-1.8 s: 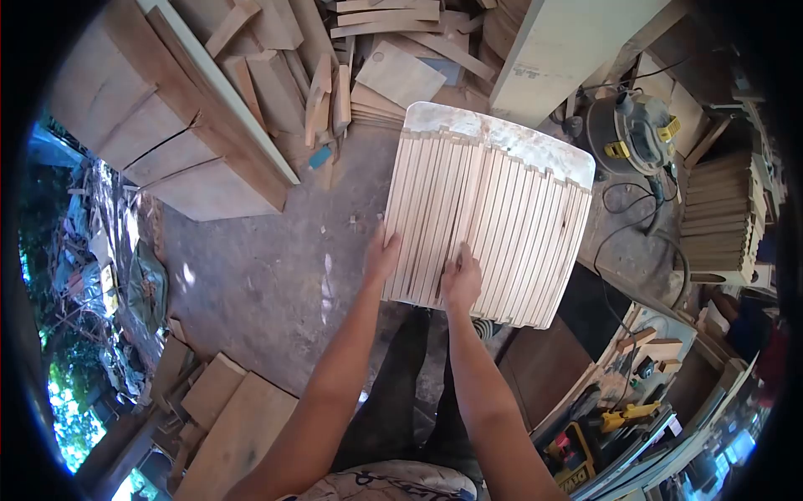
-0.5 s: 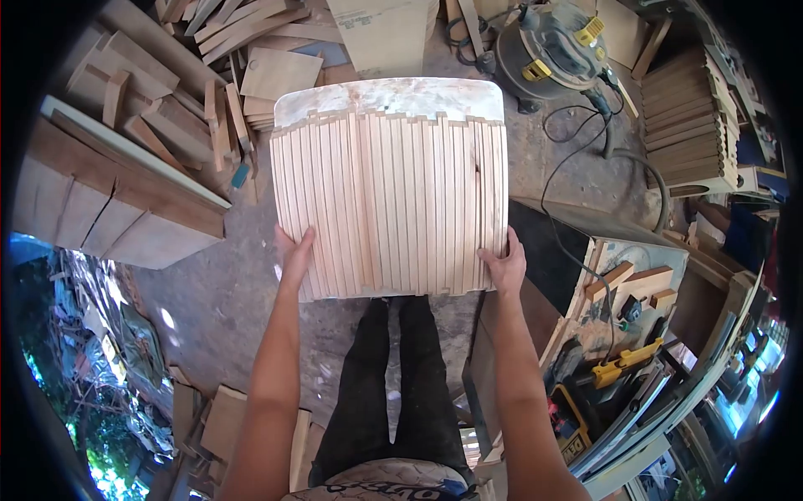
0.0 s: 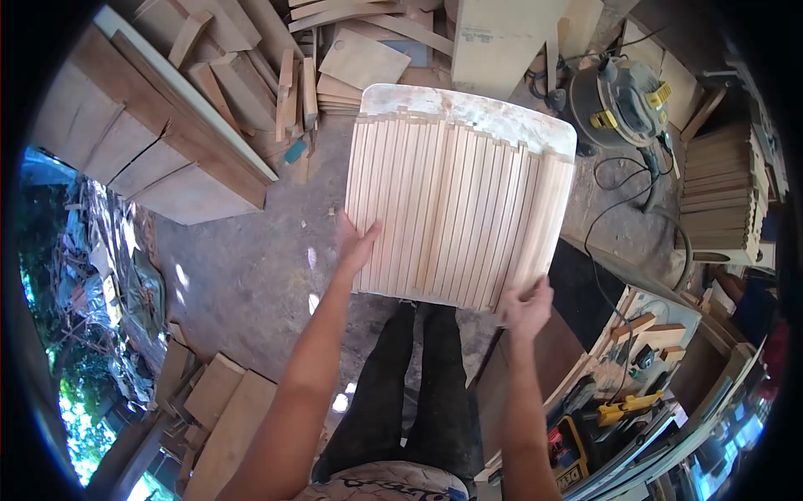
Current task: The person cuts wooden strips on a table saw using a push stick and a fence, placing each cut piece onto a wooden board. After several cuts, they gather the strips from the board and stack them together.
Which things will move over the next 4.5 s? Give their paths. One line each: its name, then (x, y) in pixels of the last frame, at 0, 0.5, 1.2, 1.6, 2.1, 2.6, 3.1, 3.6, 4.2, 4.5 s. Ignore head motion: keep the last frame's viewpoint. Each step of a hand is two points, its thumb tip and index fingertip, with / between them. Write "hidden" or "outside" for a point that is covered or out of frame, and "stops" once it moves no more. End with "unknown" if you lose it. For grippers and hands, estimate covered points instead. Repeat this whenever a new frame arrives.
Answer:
stack of cut wooden strips: (452, 213) (439, 210) (446, 214) (447, 216) (445, 214) (414, 212) (410, 210) (421, 210) stops
left hand: (380, 220)/(349, 204) (378, 223)/(338, 205) (381, 221)/(349, 200) (381, 221)/(354, 200) (373, 219)/(348, 204) (337, 209)/(348, 200) (340, 215)/(343, 200) (348, 223)/(342, 201) stops
right hand: (511, 287)/(540, 273) (417, 257)/(453, 242) (498, 274)/(540, 260) (500, 277)/(539, 259) (503, 276)/(545, 258) (345, 269)/(384, 248) (331, 255)/(363, 239) (372, 261)/(402, 246) (480, 282)/(512, 266) (482, 280)/(514, 265)

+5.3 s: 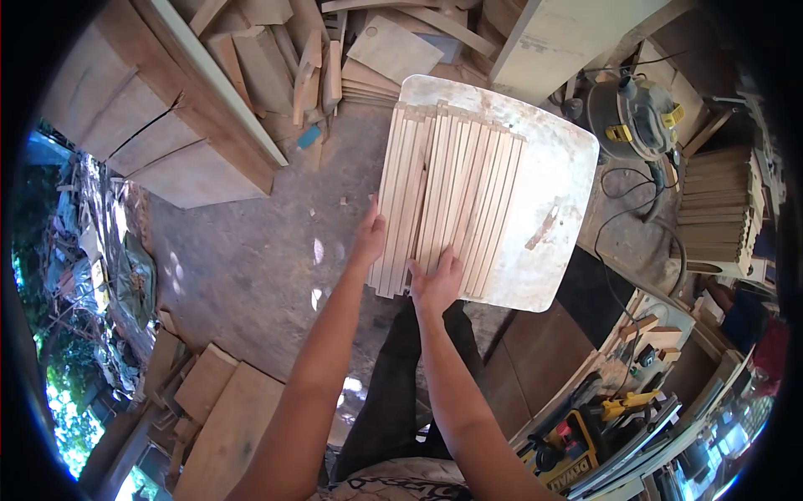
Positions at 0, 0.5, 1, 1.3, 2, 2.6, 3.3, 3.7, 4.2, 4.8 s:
stack of cut wooden strips: (445, 204) (457, 207) (461, 210) (450, 209) (434, 207) (430, 205) (383, 211) (390, 208) (403, 205) (409, 207)
left hand: (380, 213)/(375, 191) (380, 213)/(377, 190) (381, 211)/(376, 194) (380, 212)/(377, 192) (380, 211)/(375, 190) (345, 269)/(349, 266) (352, 280)/(363, 265) (358, 279)/(369, 269) (381, 289)/(395, 269) (386, 290)/(401, 268)
right hand: (416, 259)/(452, 242) (477, 273)/(501, 261) (501, 278)/(528, 263) (497, 265)/(527, 251) (438, 269)/(476, 248) (487, 230)/(497, 217) (379, 102)/(386, 99) (384, 104)/(390, 101) (429, 103)/(433, 99) (436, 107)/(439, 102)

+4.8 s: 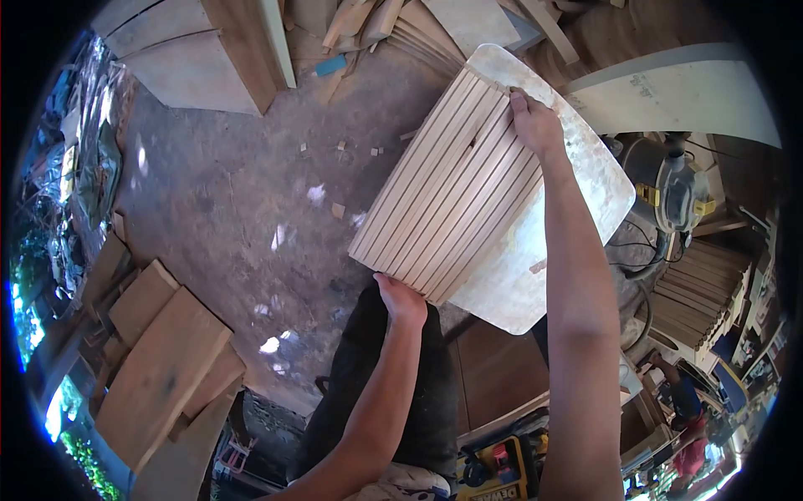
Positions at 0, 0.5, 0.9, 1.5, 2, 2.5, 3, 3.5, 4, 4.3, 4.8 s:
stack of cut wooden strips: (447, 190) (450, 188) (449, 187) (474, 158) stops
left hand: (371, 269)/(392, 246) (388, 278)/(415, 256) (390, 279)/(417, 257) (398, 408)/(397, 376) (503, 466)/(503, 444) outside/(434, 497) (360, 467)/(357, 460) (347, 465)/(361, 451) (342, 458)/(356, 450) (346, 462)/(354, 455) (344, 465)/(352, 457)
right hand: (513, 90)/(513, 86) (543, 108)/(542, 106) (544, 109)/(542, 107) (419, 423)/(432, 410) outside/(425, 495) (343, 492)/(342, 484) (331, 478)/(322, 477) (344, 467)/(340, 460) (343, 467)/(341, 459) (341, 460)/(338, 457) (341, 460)/(342, 454)

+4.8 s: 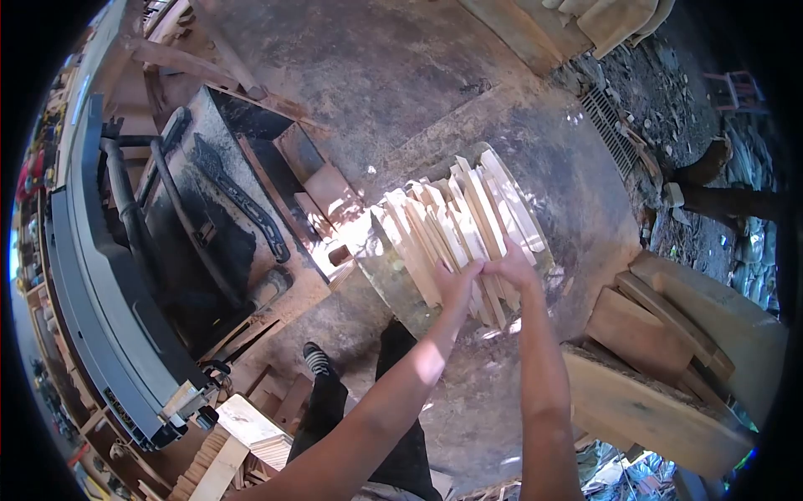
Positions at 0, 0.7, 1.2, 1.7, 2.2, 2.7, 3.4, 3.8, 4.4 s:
bundle of wooden strips: (474, 244) (489, 266) (262, 372) (91, 300) (87, 311) (85, 319) stops
black push stick: (118, 387) (118, 387) (118, 387) (118, 387) (118, 387) (118, 386) (43, 352) (45, 336) (91, 440)
thin wooden strip: hidden hidden hidden hidden hidden hidden hidden (64, 358) (59, 402)
left hand: (478, 257)/(457, 247) (481, 279)/(455, 262) outside/(193, 418) (69, 369)/(70, 340) (106, 449)/(103, 435) (115, 413)/(121, 414) (176, 389)/(183, 377) (169, 382)/(177, 370) (170, 383)/(181, 372)
right hand: (481, 264)/(491, 236) (484, 287)/(494, 254) (230, 497)/(225, 431) (71, 326)/(71, 287) (81, 366)/(71, 336) (133, 451)/(111, 438) (101, 423)/(103, 424) (100, 410)/(104, 411) (105, 460)/(105, 454)

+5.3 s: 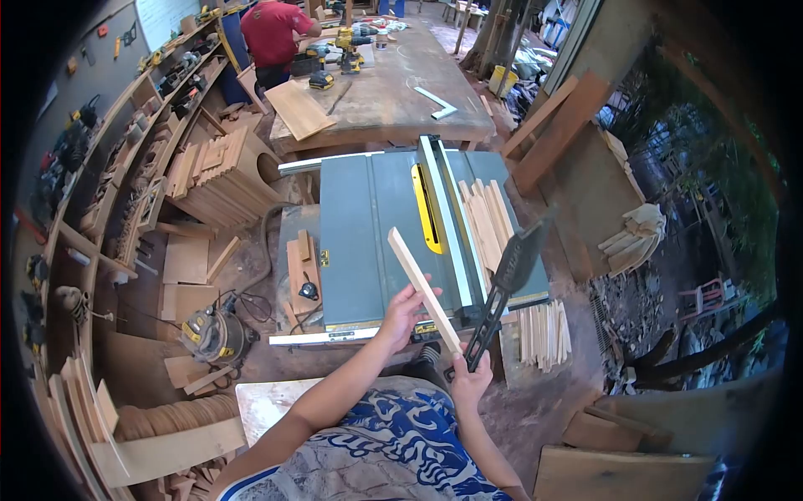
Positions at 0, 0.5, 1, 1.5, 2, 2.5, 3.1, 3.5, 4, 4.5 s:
black push stick: (502, 291) (498, 304) (523, 340) (515, 337) (510, 317) (487, 291) (458, 328) (456, 311) (450, 270) (447, 231)
thin wooden strip: (424, 291) (414, 288) (437, 296) (432, 292) (446, 276) (444, 256) (438, 245) (434, 234) (431, 202) (429, 176)
left hand: (421, 288)/(428, 274) (413, 291)/(417, 277) (428, 300)/(439, 296) (430, 311)/(430, 292) (451, 301)/(444, 275) (447, 288)/(440, 254) (444, 280)/(438, 250) (443, 268)/(436, 238) (425, 228)/(432, 211) (421, 200)/(427, 187)
right hand: (457, 350)/(461, 342) (468, 364)/(468, 361) (486, 378)/(488, 377) (484, 376)/(486, 374) (483, 364)/(484, 359) (497, 363)/(502, 332) (473, 407)/(477, 374) (466, 387)/(470, 351) (459, 346)/(464, 309) (451, 304)/(459, 265)

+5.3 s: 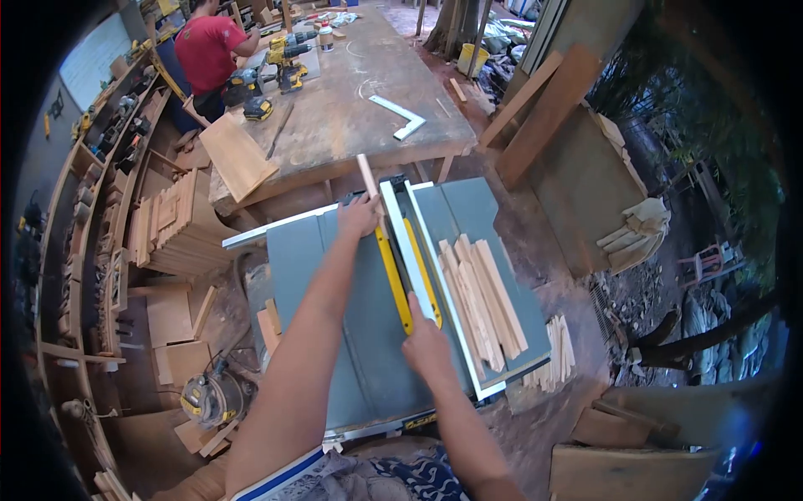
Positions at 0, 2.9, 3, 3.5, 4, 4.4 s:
black push stick: (399, 263) hidden hidden (462, 366) (462, 405) (463, 392)
thin wooden strip: (371, 190) (313, 476) (308, 477) (308, 477) hidden hidden
thin wooden strip: hidden hidden hidden (463, 409) (437, 423) (434, 416)
left hand: (378, 213)/(378, 193) (320, 474)/(316, 481) (305, 477)/(302, 484) (365, 440)/(365, 427) (432, 421)/(435, 408) (437, 430)/(429, 409)
right hand: (415, 332)/(418, 289) (479, 343)/(491, 333) (497, 342)/(507, 333) (463, 433)/(462, 420) (444, 465)/(459, 451) (443, 449)/(464, 438)

